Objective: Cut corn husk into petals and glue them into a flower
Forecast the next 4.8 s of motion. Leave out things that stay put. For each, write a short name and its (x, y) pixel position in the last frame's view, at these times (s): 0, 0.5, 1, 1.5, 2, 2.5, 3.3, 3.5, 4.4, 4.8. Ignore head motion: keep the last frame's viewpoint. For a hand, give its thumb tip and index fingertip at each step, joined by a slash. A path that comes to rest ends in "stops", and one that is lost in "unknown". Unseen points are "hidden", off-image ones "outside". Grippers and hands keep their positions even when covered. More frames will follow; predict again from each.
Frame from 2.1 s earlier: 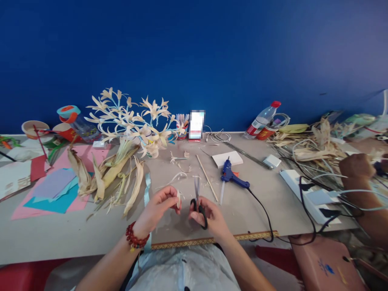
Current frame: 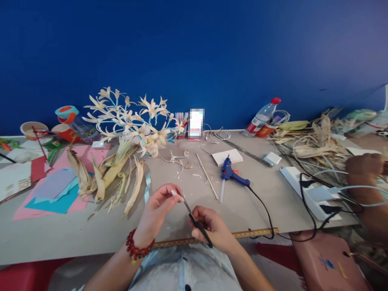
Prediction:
black-handled scissors: (195, 221) (194, 221) (195, 221) (194, 220) (195, 222) (195, 220) (195, 221) (196, 222) (194, 201) (191, 203)
small corn husk petal: (177, 196) (177, 197) (177, 196) (176, 197) (178, 199) (177, 200) (177, 201) (178, 201) (182, 201) (185, 202)
left hand: (179, 195)/(177, 198) (179, 196)/(178, 199) (178, 197)/(177, 199) (177, 197)/(176, 200) (181, 201)/(178, 204) (181, 202)/(180, 204) (181, 203)/(182, 205) (182, 203)/(182, 204) (181, 197)/(182, 203) (184, 198)/(184, 205)
right hand: (192, 234)/(196, 226) (191, 234)/(197, 226) (191, 235)/(200, 229) (189, 234)/(201, 229) (190, 237)/(201, 229) (188, 239)/(202, 228) (189, 240)/(202, 228) (189, 236)/(203, 228) (202, 211)/(201, 203) (195, 208)/(189, 201)

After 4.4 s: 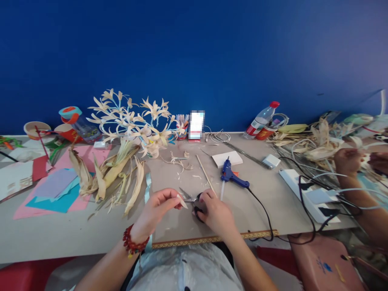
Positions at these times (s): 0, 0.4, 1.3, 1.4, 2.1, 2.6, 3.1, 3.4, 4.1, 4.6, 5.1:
small corn husk petal: (182, 201) (185, 202) (187, 204) (185, 203) (187, 201) (187, 201) (188, 201) (188, 200) (189, 200) (193, 202) (193, 203)
left hand: (181, 197)/(182, 203) (184, 198)/(184, 205) (181, 205)/(185, 209) (179, 204)/(182, 209) (183, 204)/(187, 206) (179, 204)/(184, 201) (179, 203)/(185, 202) (179, 203)/(185, 203) (180, 204)/(185, 202) (186, 205)/(190, 205) (187, 205)/(191, 205)
right hand: (201, 211)/(201, 204) (195, 208)/(189, 201) (190, 206)/(191, 210) (190, 207)/(191, 211) (192, 205)/(191, 208) (195, 205)/(194, 210) (194, 208)/(192, 205) (195, 205)/(193, 209) (198, 203)/(195, 206) stops

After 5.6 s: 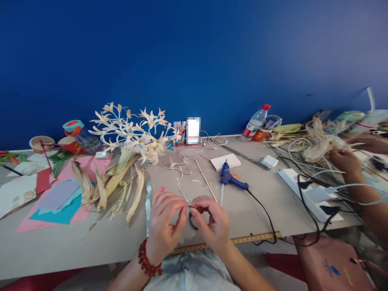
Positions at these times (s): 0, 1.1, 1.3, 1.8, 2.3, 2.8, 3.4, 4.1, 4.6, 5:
left hand: (183, 206)/(190, 208) (176, 209)/(181, 214) (179, 209)/(183, 213) (177, 209)/(181, 213) (175, 208)/(178, 212) (174, 208)/(177, 213) (174, 208)/(178, 213) (178, 209)/(183, 214) (177, 211)/(181, 216) (174, 209)/(178, 214)
right hand: (194, 209)/(192, 209) (202, 202)/(199, 203) (191, 211)/(189, 208) (193, 209)/(190, 204) (196, 207)/(193, 205) (198, 204)/(196, 204) (194, 207)/(191, 205) (188, 208)/(187, 211) (191, 207)/(188, 211) (192, 208)/(189, 207)

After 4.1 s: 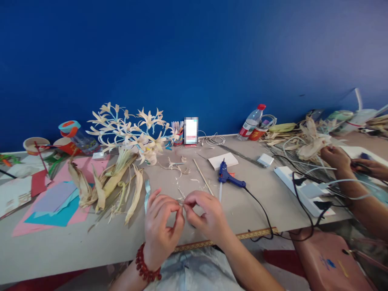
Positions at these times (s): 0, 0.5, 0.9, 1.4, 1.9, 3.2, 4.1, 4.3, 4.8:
small corn husk petal: (182, 205) (182, 205) (181, 204) (182, 203) (180, 201) (183, 202) (182, 209) (181, 210) (185, 218)
left hand: (178, 208)/(183, 213) (177, 210)/(180, 214) (174, 208)/(178, 213) (175, 208)/(180, 208) (170, 204)/(174, 206) (176, 206)/(181, 207) (173, 209)/(182, 207) (172, 209)/(180, 201) (183, 211)/(180, 217)
right hand: (188, 206)/(186, 209) (190, 205)/(188, 210) (191, 207)/(189, 206) (186, 206)/(184, 209) (191, 206)/(188, 211) (189, 205)/(186, 208) (185, 207)/(184, 212) (186, 211)/(188, 214) (186, 215)/(189, 218)

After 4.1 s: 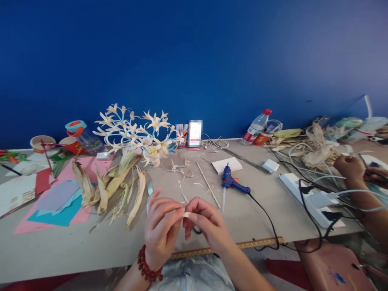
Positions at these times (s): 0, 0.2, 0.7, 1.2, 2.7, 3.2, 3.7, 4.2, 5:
small corn husk petal: (187, 214) (186, 215) (190, 224) (188, 221) (189, 226) (191, 222) (192, 224) (189, 227) (188, 222)
left hand: (177, 214)/(187, 213) (176, 214)/(184, 206) (187, 217)/(184, 222) (183, 216)/(184, 221) (185, 223)/(182, 228) (186, 219)/(183, 225) (187, 220)/(183, 226) (183, 222)/(180, 229) (184, 217)/(182, 222)
right hand: (190, 213)/(188, 217) (190, 217)/(192, 219) (190, 221)/(193, 224) (190, 218)/(193, 220) (192, 221)/(195, 224) (188, 225)/(192, 225) (195, 223)/(195, 223) (198, 220)/(198, 220) (192, 224)/(185, 223)

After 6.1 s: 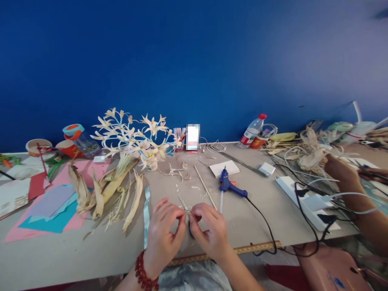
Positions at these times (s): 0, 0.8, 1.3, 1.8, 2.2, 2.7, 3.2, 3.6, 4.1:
small corn husk petal: (187, 212) (185, 212) (186, 214) (187, 162) (185, 164) stops
left hand: (183, 219)/(189, 219) (178, 217)/(180, 225) (180, 216)/(185, 221) (176, 205)/(181, 208) (176, 205)/(182, 208) (176, 205)/(182, 208) (159, 196)/(163, 198) (172, 178)/(175, 179) (180, 179)/(182, 180)
right hand: (192, 218)/(191, 220) (193, 214)/(192, 219) (193, 216)/(190, 219) (188, 161)/(188, 161) (187, 163)/(188, 160) (188, 161)/(190, 160) (193, 189)/(191, 192) (194, 217)/(191, 212) (201, 206)/(198, 205)

